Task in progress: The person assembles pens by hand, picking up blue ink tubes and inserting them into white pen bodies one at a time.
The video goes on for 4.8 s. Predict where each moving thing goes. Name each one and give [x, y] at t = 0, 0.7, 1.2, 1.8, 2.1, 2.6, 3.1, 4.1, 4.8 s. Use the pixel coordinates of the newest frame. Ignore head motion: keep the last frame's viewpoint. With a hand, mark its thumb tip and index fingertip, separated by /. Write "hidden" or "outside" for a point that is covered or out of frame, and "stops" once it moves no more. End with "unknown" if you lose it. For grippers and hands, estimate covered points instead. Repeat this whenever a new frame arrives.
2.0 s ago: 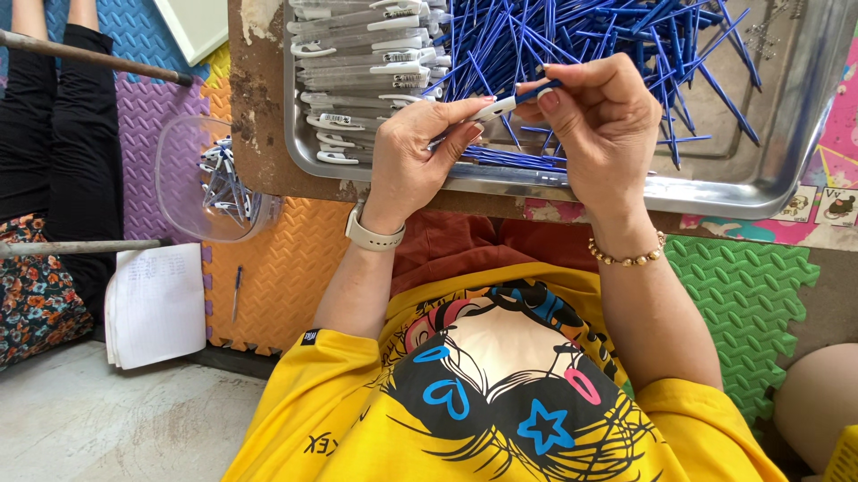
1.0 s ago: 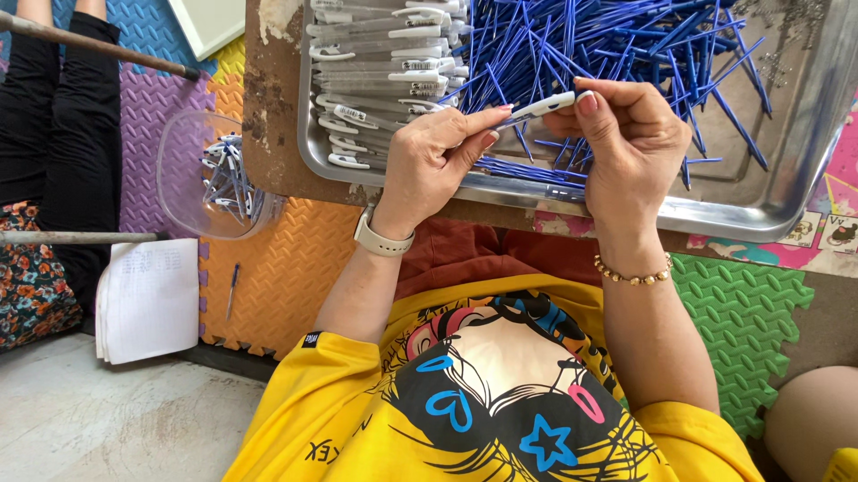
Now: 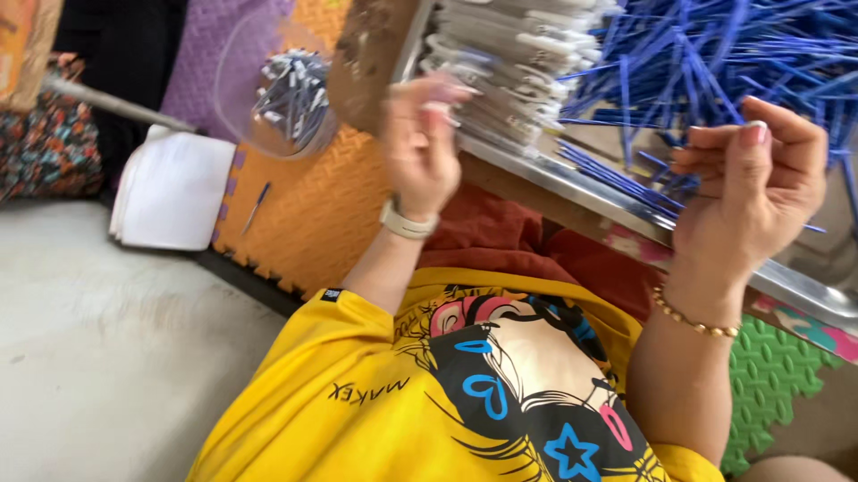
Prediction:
white pen body: hidden hidden hidden [614, 109] [621, 101] [637, 138] [637, 140] [647, 148] [649, 155]
thin blue ink tube: hidden hidden hidden hidden hidden hidden outside outside [770, 177]
left hand: [438, 105]/[452, 91] [444, 95]/[447, 81] [537, 109]/[529, 103] [645, 127]/[682, 84] [614, 126]/[655, 87] [630, 152]/[652, 135] [630, 152]/[652, 139] [640, 157]/[664, 141] [640, 165]/[668, 146]
right hand: [752, 125]/[750, 112] [727, 124]/[719, 119] [696, 136]/[686, 116] [621, 164]/[634, 151] outside/[851, 182] outside outside outside [737, 166]/[729, 162]

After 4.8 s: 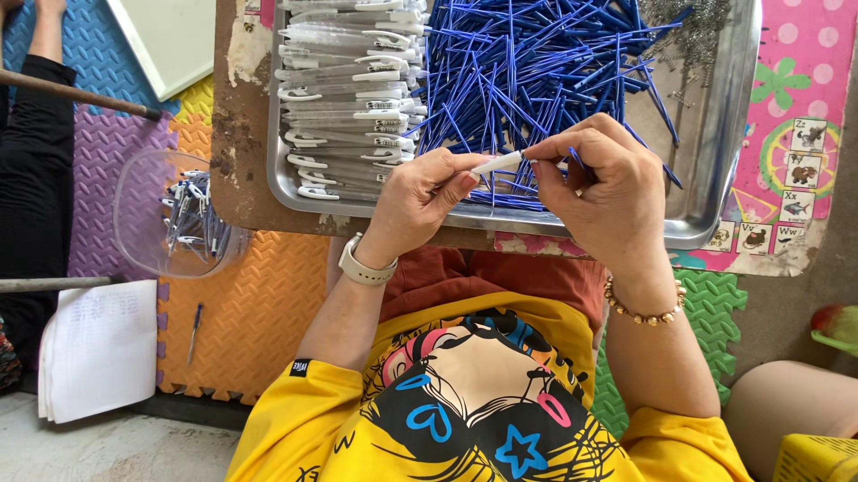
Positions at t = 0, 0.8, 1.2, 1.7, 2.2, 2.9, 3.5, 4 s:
white pen body: [480, 170] [478, 170] [479, 170] [454, 155] [457, 156] stops
thin blue ink tube: [563, 159] [634, 129] [588, 141] hidden hidden hidden hidden hidden
left hand: [475, 180]/[492, 158] [472, 180]/[491, 161] [471, 179]/[492, 161] [448, 171]/[472, 152] [452, 172]/[473, 152] stops
right hand: [540, 158]/[531, 158] [699, 113]/[632, 80] [630, 123]/[571, 100] [510, 126]/[521, 126] [525, 131]/[514, 98] [501, 120]/[519, 121] [533, 102]/[528, 74] [547, 106]/[568, 99]

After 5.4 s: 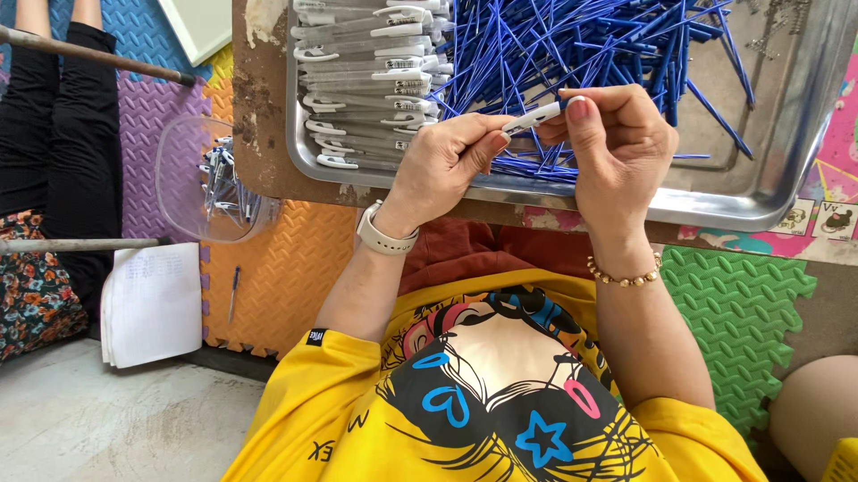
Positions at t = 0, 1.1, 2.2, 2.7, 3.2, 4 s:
white pen body: [516, 125] [498, 137] hidden hidden hidden hidden
left hand: [505, 141]/[523, 119] [482, 154]/[502, 126] [453, 135]/[448, 131] [504, 118]/[498, 127] [425, 144]/[428, 133] [431, 111]/[424, 93]
right hand: [575, 99]/[568, 99] [600, 94]/[586, 106] [567, 94]/[559, 112] [527, 123]/[528, 107] [759, 50]/[766, 26] [629, 73]/[645, 73]

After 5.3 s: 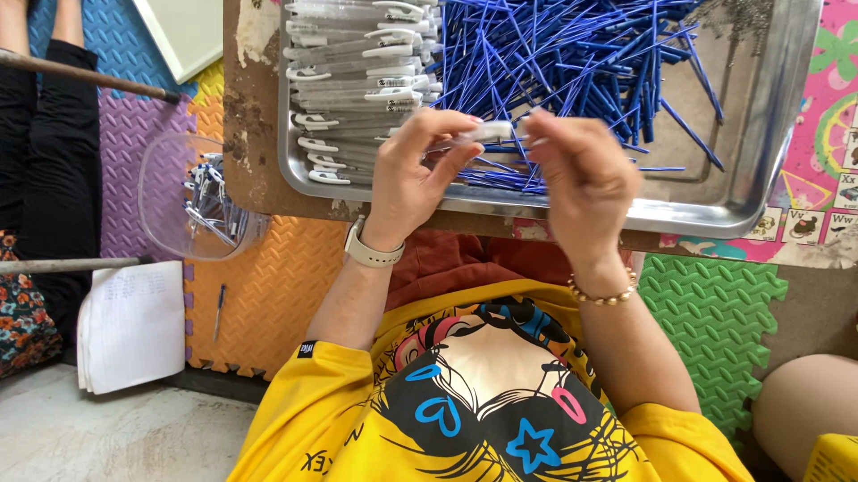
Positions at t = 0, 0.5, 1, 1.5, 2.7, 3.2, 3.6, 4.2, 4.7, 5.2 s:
white pen body: [469, 135] [452, 111] [458, 121] [463, 125] [479, 135] [483, 136] [486, 144] [504, 129] stops
dark blue pen plunger: hidden hidden hidden hidden [563, 119] [541, 125] hidden hidden hidden hidden
left hand: [482, 146]/[480, 123] [446, 130]/[456, 95] [460, 133]/[464, 100] [464, 134]/[470, 107] [479, 145]/[486, 118] [481, 146]/[490, 121] [481, 147]/[498, 130] [479, 143]/[488, 121] stops
right hand: [531, 137]/[531, 118] [521, 125]/[510, 89] [590, 65]/[660, 18] [569, 74]/[634, 31] [575, 112]/[593, 88] [567, 115]/[572, 102] [523, 135]/[526, 127] [565, 114]/[561, 110] [563, 114]/[564, 121] [568, 112]/[570, 122]

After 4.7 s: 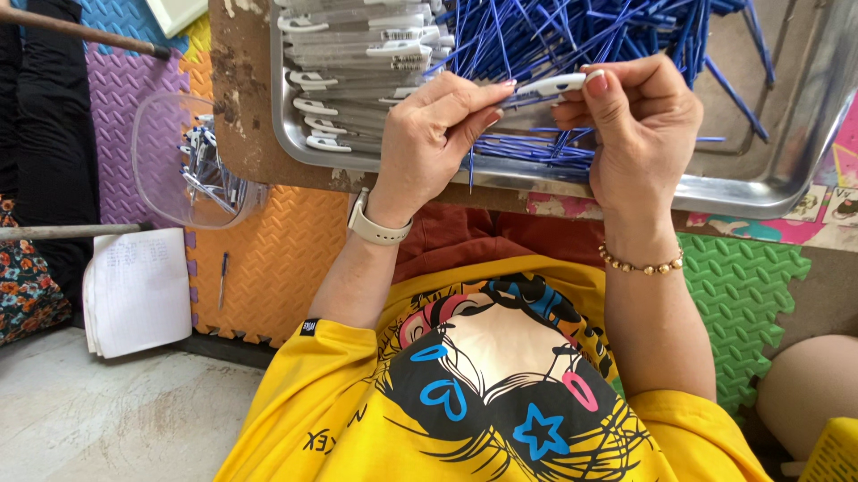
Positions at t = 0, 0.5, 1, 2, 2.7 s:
white pen body: [528, 91] [530, 92] [526, 95] [159, 120] hidden
left hand: [499, 111]/[510, 86] [498, 108]/[510, 85] [500, 110]/[507, 85] [165, 150]/[159, 134] [329, 131]/[335, 119]
right hand: [595, 71]/[594, 80] [601, 69]/[602, 81] [596, 74]/[588, 70] [593, 75]/[589, 86] [461, 181]/[466, 160]

